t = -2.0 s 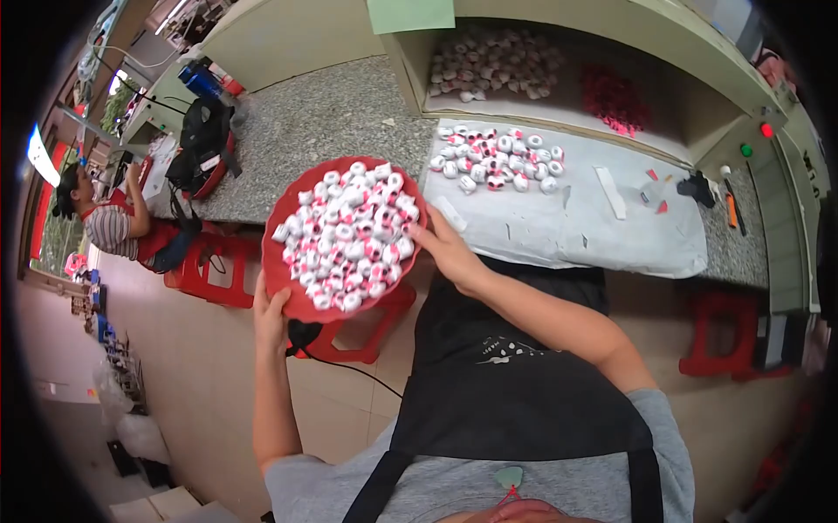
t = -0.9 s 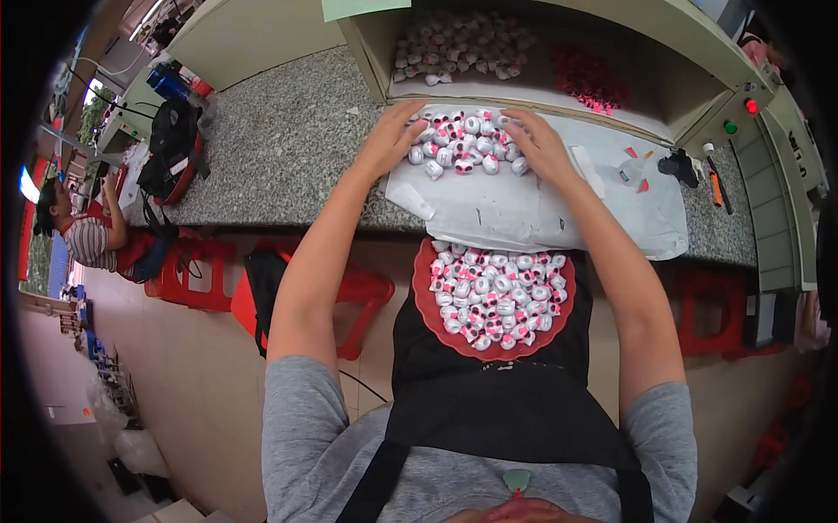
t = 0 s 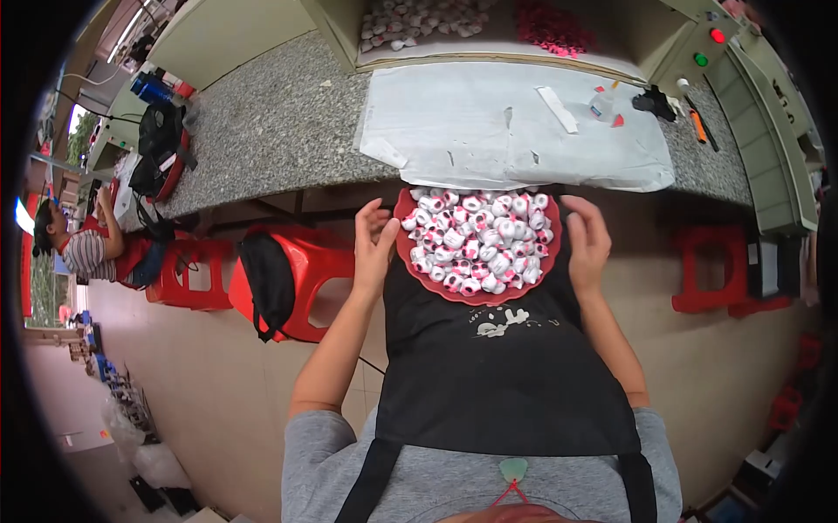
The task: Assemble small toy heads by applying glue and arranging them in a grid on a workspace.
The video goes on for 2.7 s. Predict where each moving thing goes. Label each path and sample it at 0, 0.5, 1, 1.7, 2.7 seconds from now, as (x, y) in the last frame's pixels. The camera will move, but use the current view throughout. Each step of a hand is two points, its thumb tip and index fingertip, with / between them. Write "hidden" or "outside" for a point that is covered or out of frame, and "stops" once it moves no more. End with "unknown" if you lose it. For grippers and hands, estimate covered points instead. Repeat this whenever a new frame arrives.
red scalloped plastic bowl: (478, 239) (504, 247) (648, 313) (793, 118) hidden
left hand: (392, 220)/(381, 202) (436, 205)/(457, 199) (634, 230)/(645, 253) (513, 183)/(512, 130) (468, 210)/(457, 180)
right hand: (563, 218)/(567, 198) (583, 233)/(569, 221) (690, 361)/(687, 337) unknown

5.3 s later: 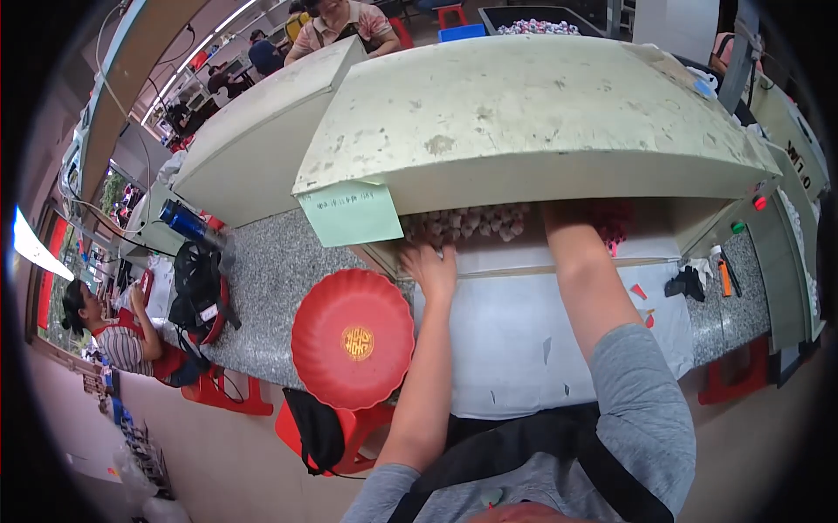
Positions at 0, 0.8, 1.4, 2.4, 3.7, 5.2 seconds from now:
bunch of white toy heads with pink bows: hidden (504, 242) (508, 279) (508, 292) stops
clear glue bottle with orange nozzle: (633, 317) (633, 317) (633, 317) (633, 317) (616, 339) (580, 384)
left hand: (453, 242)/(424, 224) (486, 228)/(459, 207) (508, 285)/(505, 252) (574, 204)/(567, 185) (532, 351)/(531, 329) (532, 362)/(523, 335)
right hand: (521, 148)/(529, 132) (499, 192)/(506, 182) (514, 266)/(516, 254) (605, 174)/(607, 163) (621, 348)/(621, 324) (556, 403)/(587, 375)

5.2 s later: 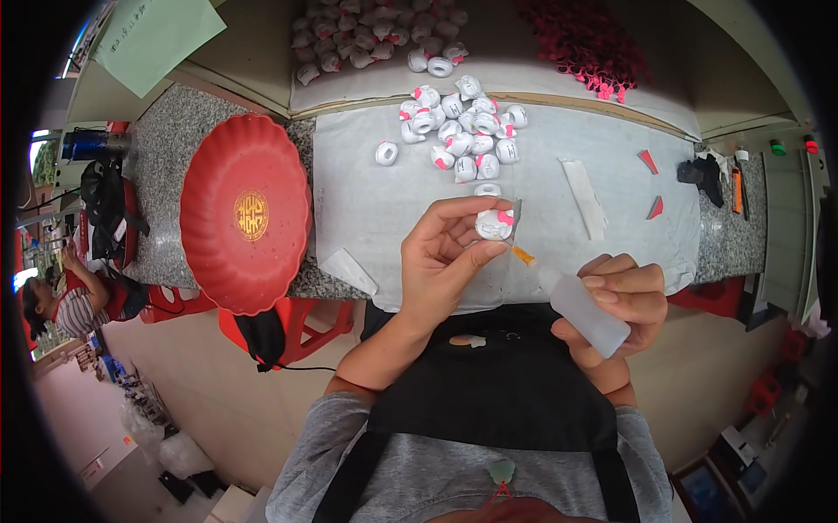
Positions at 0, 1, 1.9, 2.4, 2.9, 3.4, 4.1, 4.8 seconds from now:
clear glue bottle with orange nozzle: (584, 310) (579, 307) (581, 71) (615, 200) (576, 236) (560, 243) stops
white toy head with pink bow: (494, 224) (504, 230) (446, 207) (472, 203) (496, 217) (494, 226) (508, 242) (503, 240)
tiny pink toy sunglasses: hidden hidden hidden (556, 187) (507, 237) (503, 238) hidden hidden
left hand: (502, 247)/(489, 200) (507, 252)/(506, 211) (457, 227)/(438, 184) (476, 224)/(464, 182) (493, 235)/(495, 201) (491, 245)/(489, 210) (497, 256)/(502, 228) (496, 253)/(497, 224)
right hand: (541, 333)/(600, 299) (540, 325)/(594, 295) (578, 74)/(584, 57) (565, 191)/(571, 181) (522, 243)/(532, 234) (511, 245)/(525, 219) (509, 260)/(513, 228) (508, 255)/(510, 225)

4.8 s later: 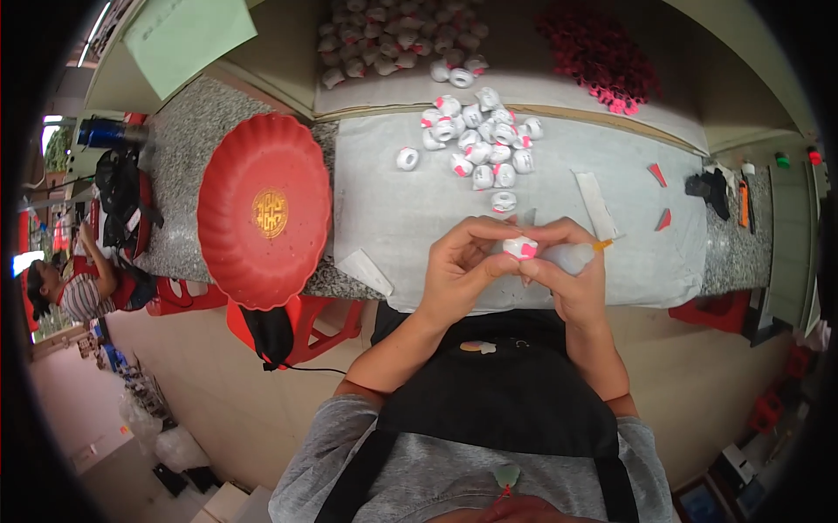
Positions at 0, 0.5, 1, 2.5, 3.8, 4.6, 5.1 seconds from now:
clear glue bottle with orange nozzle: (571, 256) (588, 258) (592, 265) (605, 320) (610, 299) (559, 76) (630, 155)
white toy head with pink bow: (520, 248) (332, 190) (262, 215) stops
white toy head with pink bow: (407, 158) (407, 158) (405, 159) (527, 238) (521, 231) (437, 202) (482, 211)
left hand: (513, 260)/(516, 232) (342, 203)/(336, 180) (413, 169)/(404, 152) (529, 259)/(524, 213) (520, 253)/(519, 213) (445, 222)/(426, 182) (484, 229)/(472, 189)
right hand: (525, 262)/(528, 234) (545, 255)/(543, 221) (585, 283)/(591, 247) (570, 336)/(626, 315) (584, 307)/(633, 287) (569, 91)/(570, 71) (599, 153)/(602, 142)

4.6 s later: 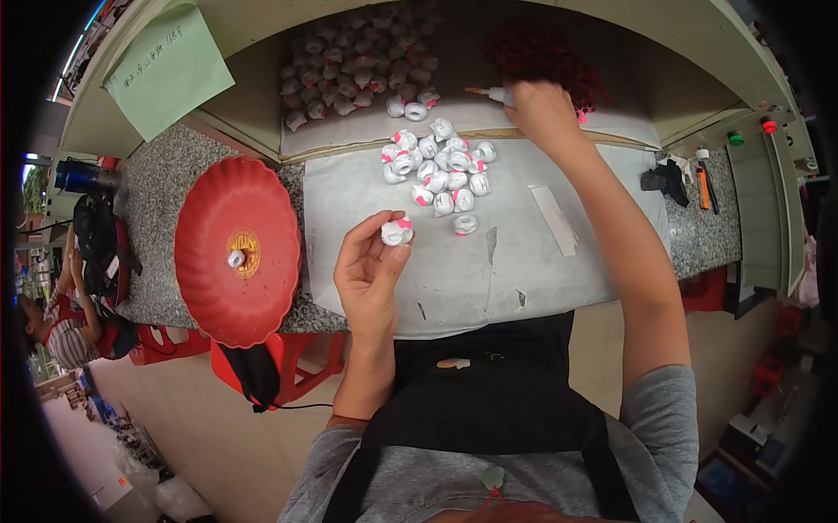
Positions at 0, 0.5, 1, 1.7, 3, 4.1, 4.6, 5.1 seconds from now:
clear glue bottle with orange nozzle: (504, 95) (576, 161) (545, 253) (532, 272) (516, 260) (596, 248) (562, 315) (551, 319)
white toy head with pink bow: (397, 231) (440, 234) (476, 252) (488, 276) (419, 252) (474, 219) (462, 248) (468, 254)
tiny pink toy sunglasses: hidden (530, 152) (483, 263) hidden hidden hidden hidden hidden
left hand: (407, 249)/(385, 214) (445, 251)/(429, 215) (472, 267)/(471, 239) (480, 291)/(483, 262) (407, 262)/(402, 237) (470, 232)/(469, 196) (467, 266)/(451, 228) (473, 273)/(458, 236)
right hand: (515, 108)/(514, 89) (547, 163)/(548, 153) (501, 265)/(506, 256) (489, 292)/(492, 259) (492, 265)/(486, 231) (590, 264)/(601, 226) (528, 335)/(578, 296) (514, 336)/(563, 307)

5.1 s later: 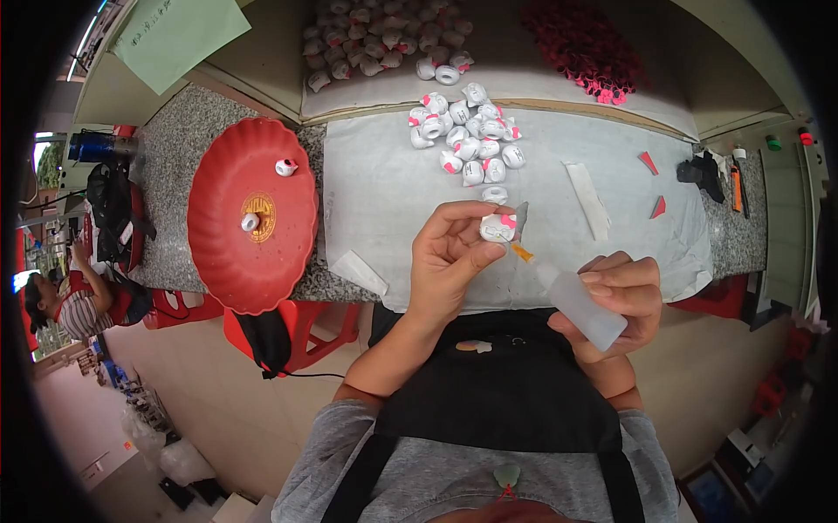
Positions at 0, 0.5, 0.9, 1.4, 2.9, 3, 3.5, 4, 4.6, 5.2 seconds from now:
clear glue bottle with orange nozzle: (583, 307) (589, 304) (584, 309) (584, 307) (624, 138) (610, 210) (581, 251) (571, 255) (569, 250) (590, 257)
white toy head with pink bow: (498, 228) (499, 228) (503, 230) (507, 236) (463, 205) (486, 210) (519, 235) (511, 240) (528, 250) (547, 258)
tiny pink toy sunglasses: hidden hidden hidden hidden (573, 132) (556, 204) (525, 250) hidden hidden hidden
left hand: (502, 249)/(489, 208) (502, 250)/(488, 207) (505, 251)/(494, 210) (509, 258)/(502, 218) (464, 222)/(447, 179) (491, 233)/(479, 190) (512, 251)/(516, 220) (507, 259)/(504, 224) (514, 267)/(520, 237) (533, 272)/(544, 243)
right hand: (541, 321)/(597, 295) (547, 315)/(603, 291) (543, 319)/(599, 296) (545, 318)/(598, 296) (587, 137)/(586, 132) (570, 207)/(575, 201) (539, 256)/(550, 248) (527, 267)/(542, 223) (528, 269)/(532, 237) (550, 273)/(554, 241)

